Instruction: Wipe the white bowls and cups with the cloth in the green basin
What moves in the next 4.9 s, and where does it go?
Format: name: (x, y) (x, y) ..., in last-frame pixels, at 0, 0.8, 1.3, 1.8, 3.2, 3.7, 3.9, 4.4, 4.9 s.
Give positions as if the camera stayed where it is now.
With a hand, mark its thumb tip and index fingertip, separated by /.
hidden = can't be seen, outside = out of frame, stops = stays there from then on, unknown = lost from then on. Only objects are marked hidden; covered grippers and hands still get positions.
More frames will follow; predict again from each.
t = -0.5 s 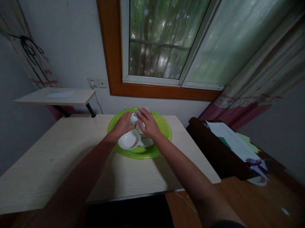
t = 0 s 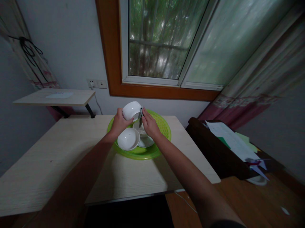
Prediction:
white bowl with pink and yellow print: (132, 111) (135, 116) (137, 114) (138, 114) (138, 114) (136, 117) stops
gray cloth with dark edges: (142, 115) (143, 112) (148, 113) (148, 114) (148, 113) (143, 111) (140, 113) (146, 112) (139, 113)
left hand: (133, 118)/(125, 112) (136, 123)/(131, 116) (136, 122)/(129, 113) (135, 122)/(132, 110) (134, 122)/(132, 110) (133, 123)/(132, 115) (133, 123)/(131, 116) stops
right hand: (142, 118)/(140, 108) (140, 118)/(140, 108) (140, 119)/(147, 107) (140, 119)/(145, 107) (141, 120)/(145, 107) (139, 123)/(136, 110) (136, 124)/(132, 112) (146, 115)/(144, 108) (138, 122)/(132, 114)

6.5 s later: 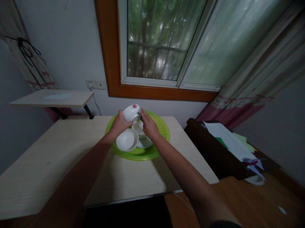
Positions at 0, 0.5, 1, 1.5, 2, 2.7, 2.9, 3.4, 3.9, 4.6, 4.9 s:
white bowl with pink and yellow print: (132, 113) (131, 113) (134, 115) (136, 118) (136, 115) (136, 116) stops
gray cloth with dark edges: (140, 115) (138, 111) (144, 115) (144, 113) (147, 113) (145, 115) (145, 116) (139, 113) (144, 113) stops
left hand: (132, 122)/(126, 115) (132, 122)/(125, 115) (133, 124)/(128, 116) (133, 126)/(131, 119) (134, 124)/(128, 117) (134, 123)/(130, 113) (134, 124)/(129, 115) (131, 124)/(130, 120) stops
right hand: (144, 122)/(138, 110) (143, 122)/(135, 111) (145, 121)/(141, 109) (145, 120)/(140, 109) (144, 116)/(143, 109) (139, 121)/(143, 109) (140, 121)/(142, 108) (135, 126)/(130, 115) (147, 118)/(142, 110) (143, 120)/(135, 113) (146, 119)/(140, 111)

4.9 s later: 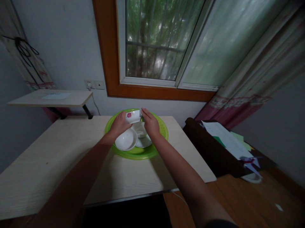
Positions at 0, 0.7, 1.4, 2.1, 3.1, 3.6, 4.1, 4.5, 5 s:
gray cloth with dark edges: (142, 113) (140, 113) (138, 112) (144, 113) (144, 114) (145, 114) (137, 110) (142, 110) (137, 109)
left hand: (131, 123)/(128, 118) (130, 123)/(129, 119) (131, 123)/(128, 118) (132, 123)/(127, 117) (133, 123)/(126, 116) (133, 122)/(129, 110) (131, 121)/(128, 112) stops
right hand: (145, 119)/(139, 111) (143, 120)/(135, 112) (139, 122)/(130, 115) (143, 115)/(140, 115) (137, 120)/(142, 108) (137, 119)/(143, 107) (135, 122)/(132, 113) (141, 116)/(139, 108) (139, 119)/(135, 111)

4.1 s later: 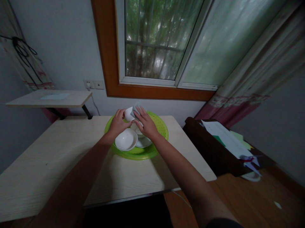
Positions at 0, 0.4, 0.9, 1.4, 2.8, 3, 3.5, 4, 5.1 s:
gray cloth with dark edges: (136, 110) (142, 109) (137, 109) (143, 114) (142, 113) (145, 115) (147, 116) (146, 115) (138, 109)
right hand: (135, 122)/(132, 113) (141, 116)/(139, 108) (139, 119)/(134, 111) (144, 115)/(141, 109) (144, 115)/(140, 108) (143, 119)/(142, 110) (137, 121)/(144, 107) (139, 120)/(143, 108) (137, 121)/(133, 112)

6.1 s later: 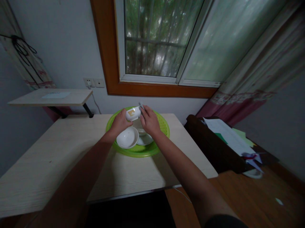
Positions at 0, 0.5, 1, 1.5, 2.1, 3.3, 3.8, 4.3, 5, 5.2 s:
white bowl with pink and yellow print: (133, 113) (133, 115) (133, 117) (133, 116) (133, 116) (132, 113) (129, 112) (127, 112) (133, 111) (133, 114)
gray cloth with dark edges: (142, 108) (139, 109) (136, 110) (138, 108) (137, 108) (140, 109) (136, 106) (133, 109) (143, 110) (138, 107)
right hand: (141, 116)/(139, 108) (139, 118)/(135, 110) (135, 122)/(130, 114) (136, 121)/(133, 111) (135, 121)/(132, 112) (140, 117)/(139, 106) (136, 121)/(131, 112) (136, 123)/(128, 115) (138, 118)/(141, 106) (135, 121)/(136, 107)

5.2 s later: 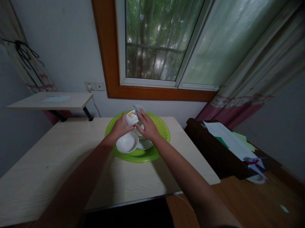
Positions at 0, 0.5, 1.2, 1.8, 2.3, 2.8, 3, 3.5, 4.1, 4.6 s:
gray cloth with dark edges: (138, 111) (146, 115) (148, 117) (146, 117) (139, 114) (141, 115) (142, 115) (140, 116) stops
right hand: (135, 125)/(136, 111) (141, 118)/(142, 110) (140, 121)/(144, 110) (139, 122)/(143, 110) (138, 125)/(135, 113) (140, 121)/(139, 111) (141, 120)/(140, 111) (139, 122)/(138, 112) (137, 125)/(133, 114) (138, 124)/(134, 114)

